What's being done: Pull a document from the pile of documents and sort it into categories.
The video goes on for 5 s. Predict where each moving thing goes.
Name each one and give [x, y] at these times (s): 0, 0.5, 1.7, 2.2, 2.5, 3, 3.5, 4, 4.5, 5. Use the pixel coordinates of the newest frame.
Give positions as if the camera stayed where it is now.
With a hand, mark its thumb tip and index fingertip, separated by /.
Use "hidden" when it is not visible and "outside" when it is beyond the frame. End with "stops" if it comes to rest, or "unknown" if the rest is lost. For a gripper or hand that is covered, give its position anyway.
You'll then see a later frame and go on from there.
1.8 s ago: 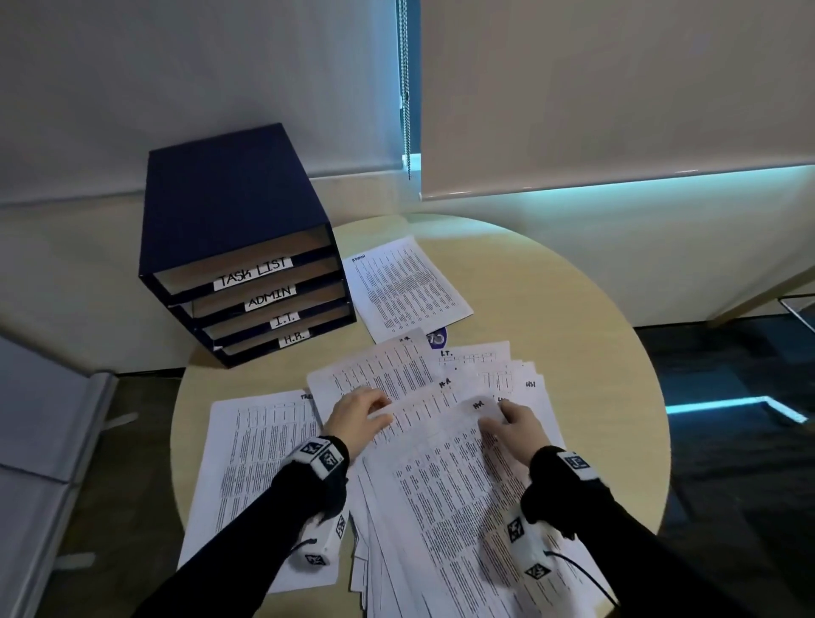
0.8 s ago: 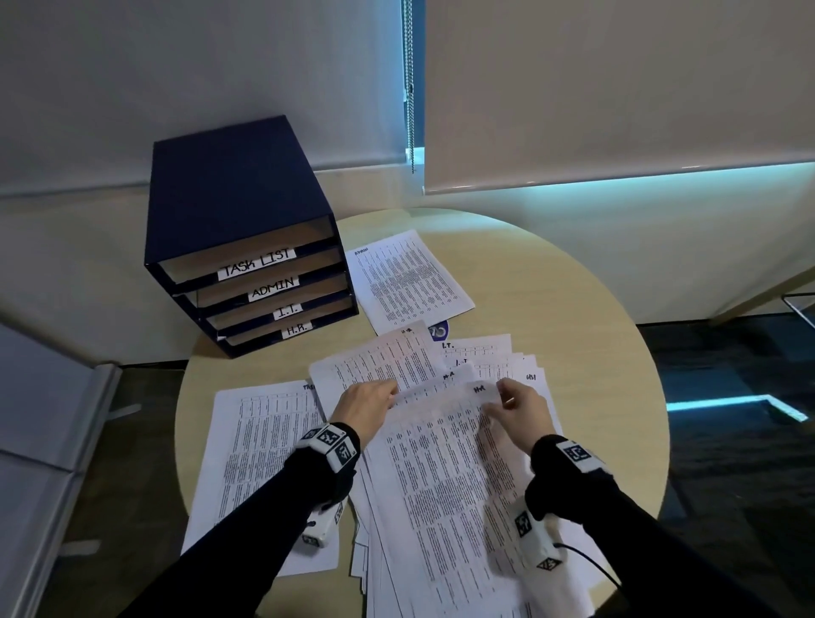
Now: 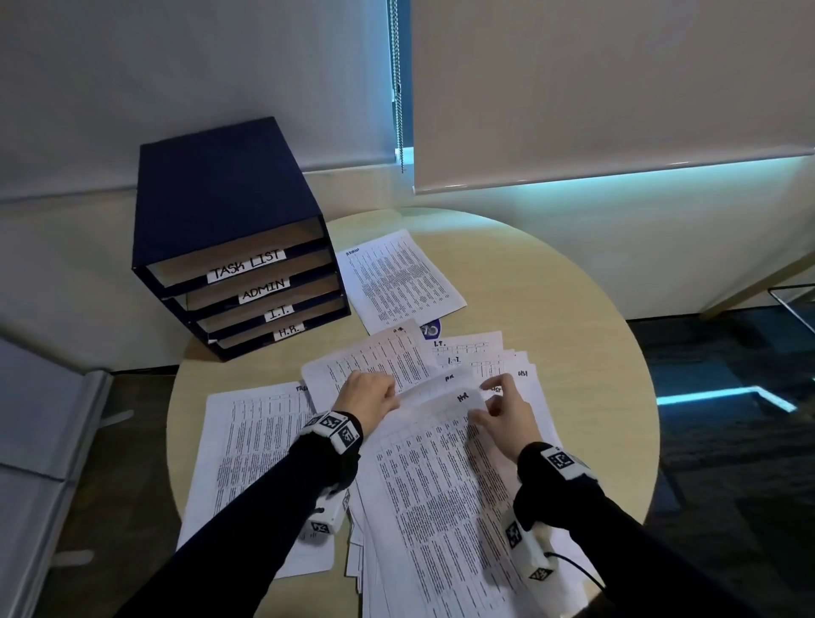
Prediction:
printed sheets marked H.R.: [442, 503] [439, 503] [441, 516] [441, 511] [449, 522] [463, 517] [435, 462] [446, 357] [437, 344] [438, 370]
single printed H.R. sheet: [374, 357] [374, 357] [380, 368] [397, 378] [351, 238] [377, 375] hidden hidden hidden hidden
left hand: [399, 399]/[388, 402] [395, 399]/[393, 402] [339, 364]/[330, 339] [345, 396]/[367, 379] [264, 238]/[262, 239] [334, 362]/[333, 355] [371, 333]/[386, 368] [386, 344]/[365, 312] [395, 367]/[380, 362] [399, 371]/[385, 370]
right hand: [471, 413]/[482, 394] [464, 404]/[475, 410] [472, 438]/[478, 443] [479, 433]/[495, 415] [486, 443]/[484, 440] [497, 430]/[488, 413] [486, 367]/[485, 364] [492, 334]/[502, 320] [491, 369]/[485, 352] [508, 413]/[498, 402]

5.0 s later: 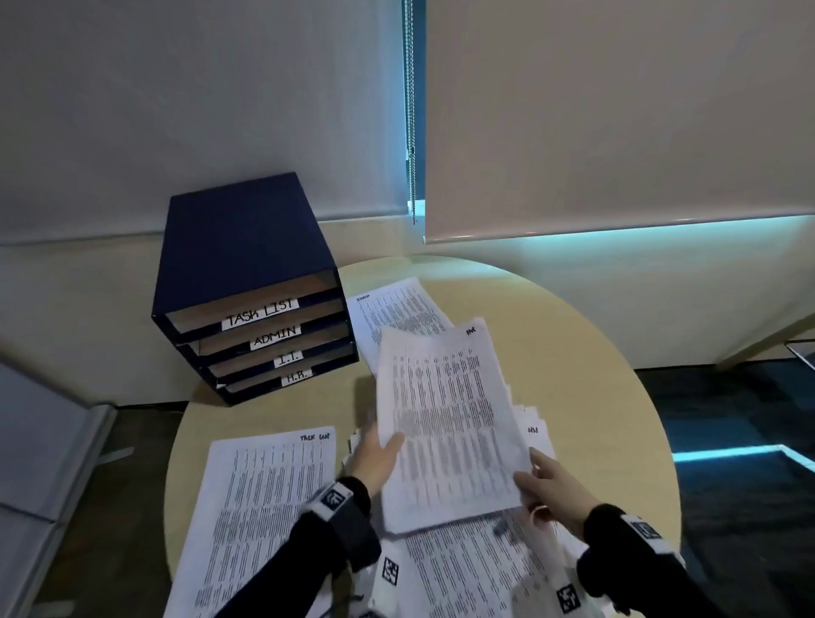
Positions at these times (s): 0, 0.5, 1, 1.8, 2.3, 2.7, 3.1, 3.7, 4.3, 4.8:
printed sheets marked H.R.: [446, 427] [536, 325] [528, 338] stops
printed sheets marked Admin: hidden [459, 493] [459, 493] [450, 545] [465, 561] [477, 580] [479, 588] [478, 588] [477, 592] [473, 598]
left hand: [406, 425]/[392, 422] [421, 484]/[414, 449] [417, 485]/[410, 435] [412, 447]/[408, 448] [398, 446]/[407, 452] [376, 482]/[373, 470] [386, 468]/[372, 478] [394, 471]/[393, 471] [378, 478]/[378, 471] [388, 480]/[388, 482]
right hand: [518, 474]/[507, 462] [599, 379]/[586, 365] [586, 364]/[601, 340] [508, 505]/[509, 483] [487, 473]/[487, 461] [504, 496]/[497, 490] [504, 511]/[499, 483] [506, 486]/[503, 491] [504, 507]/[504, 492] [500, 498]/[509, 502]

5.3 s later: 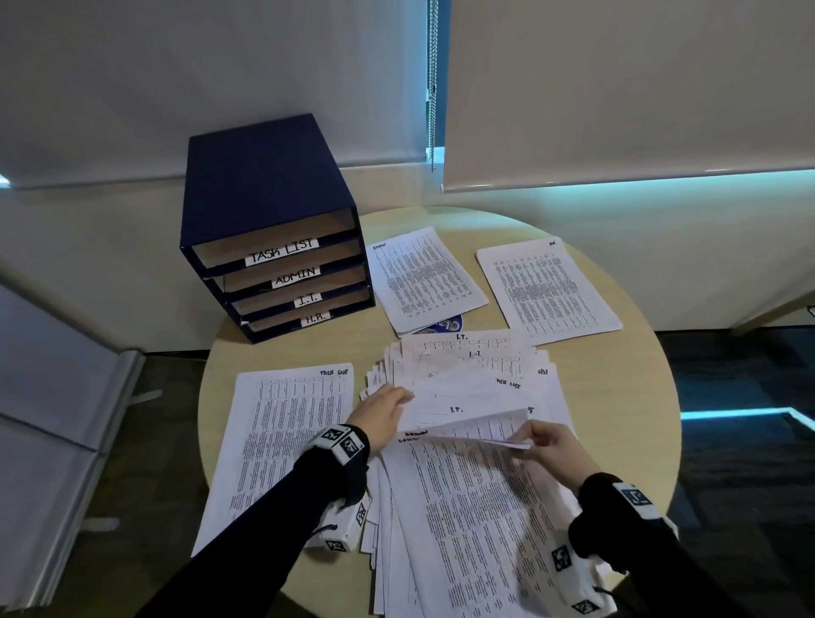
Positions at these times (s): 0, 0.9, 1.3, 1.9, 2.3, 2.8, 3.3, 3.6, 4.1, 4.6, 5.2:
printed sheets marked Admin: [481, 522] [513, 538] [507, 529] [503, 524] [497, 517] [503, 523] [505, 520] [500, 509] [505, 494] [507, 506] [504, 500]
left hand: [402, 403]/[412, 393] [455, 431]/[460, 430] [423, 445]/[472, 406] [419, 428]/[430, 419] [418, 437]/[423, 423] [407, 454]/[421, 443] [414, 414]/[419, 375] [416, 367]/[409, 320] [440, 408]/[442, 382] [456, 395]/[451, 394] [426, 407]/[430, 392]
right hand: [513, 456]/[513, 451] [561, 480]/[571, 480] [551, 465]/[555, 464] [547, 451]/[558, 457] [535, 445]/[548, 450] [539, 453]/[545, 452] [548, 457]/[551, 445] [537, 441]/[543, 425] [537, 438]/[553, 416] [542, 445]/[552, 426] [537, 444]/[546, 430]

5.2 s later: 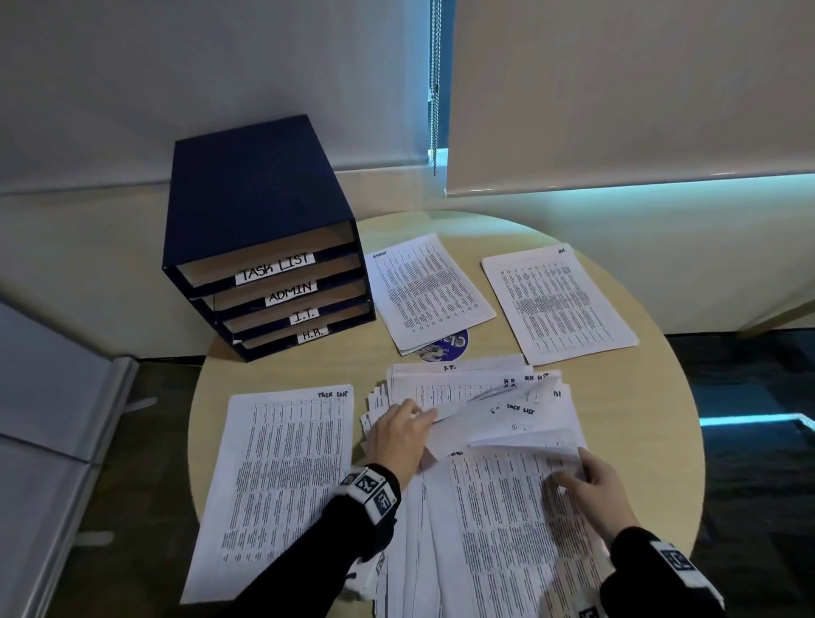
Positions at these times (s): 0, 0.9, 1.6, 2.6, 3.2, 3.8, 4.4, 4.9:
printed sheets marked Admin: [516, 535] [509, 531] [500, 527] [506, 537] [501, 539] [504, 537] [505, 537] [498, 530]
single printed Admin sheet: hidden hidden hidden [436, 403] [436, 403] [451, 404] [465, 405] [492, 391]
left hand: [432, 437]/[436, 419] [412, 389]/[419, 385] [421, 394]/[422, 373] [436, 421]/[430, 429] [424, 430]/[404, 416] [413, 409]/[411, 384] [429, 431]/[429, 425] [427, 406]/[432, 401]
right hand: [551, 476]/[559, 456] [547, 475]/[553, 455] [539, 468]/[543, 447] [539, 473]/[545, 457] [537, 475]/[542, 452] [536, 476]/[540, 460] [536, 474]/[543, 455] [546, 472]/[552, 473]

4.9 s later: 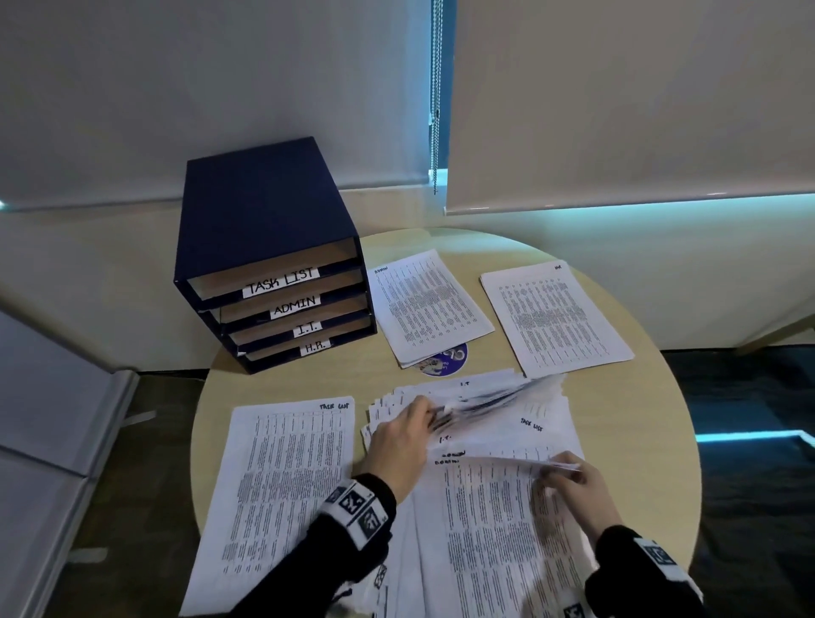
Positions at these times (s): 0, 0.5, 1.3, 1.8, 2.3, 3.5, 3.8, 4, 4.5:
printed sheets marked Admin: [497, 542] [496, 542] [501, 539] [478, 550] [476, 551] [478, 564] stops
single printed Admin sheet: [490, 401] [441, 370] [408, 499] [430, 437] hidden hidden hidden hidden hidden
loose pile of mixed documents: [478, 433] [467, 419] stops
left hand: [427, 416]/[432, 412] [397, 335]/[394, 336] [388, 430]/[386, 444] [401, 417]/[394, 418] [390, 435]/[397, 440] [387, 426]/[401, 422] [400, 437]/[395, 438] [408, 431]/[397, 435] [417, 443]/[416, 447]
right hand: [544, 483]/[550, 484] [542, 479]/[544, 480] [552, 468]/[555, 468] [518, 463]/[526, 464] [515, 468]/[522, 465] [517, 476]/[524, 476] [518, 482]/[525, 474] [517, 478]/[525, 444] [523, 478]/[525, 476]

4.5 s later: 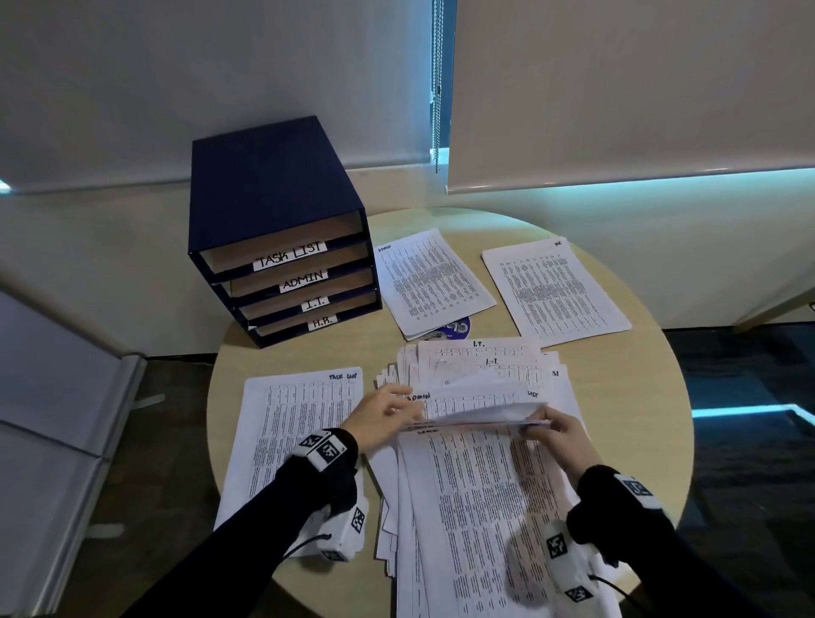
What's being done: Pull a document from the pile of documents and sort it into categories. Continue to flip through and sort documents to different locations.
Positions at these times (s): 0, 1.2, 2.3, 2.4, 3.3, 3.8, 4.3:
printed sheets marked Admin: [486, 510] [501, 396] [462, 352] [462, 356] [475, 279] [430, 273] [432, 283]
left hand: [425, 404]/[423, 408] [450, 338]/[437, 306] [419, 378]/[390, 375] [422, 385]/[389, 384] [408, 377]/[409, 385] [396, 409]/[400, 418] [453, 418]/[452, 379]
right hand: [525, 436]/[527, 433] [544, 375]/[539, 367] [509, 393]/[511, 377] [507, 403]/[503, 391] [534, 345]/[531, 338] [488, 297]/[481, 290] [537, 364]/[535, 359]

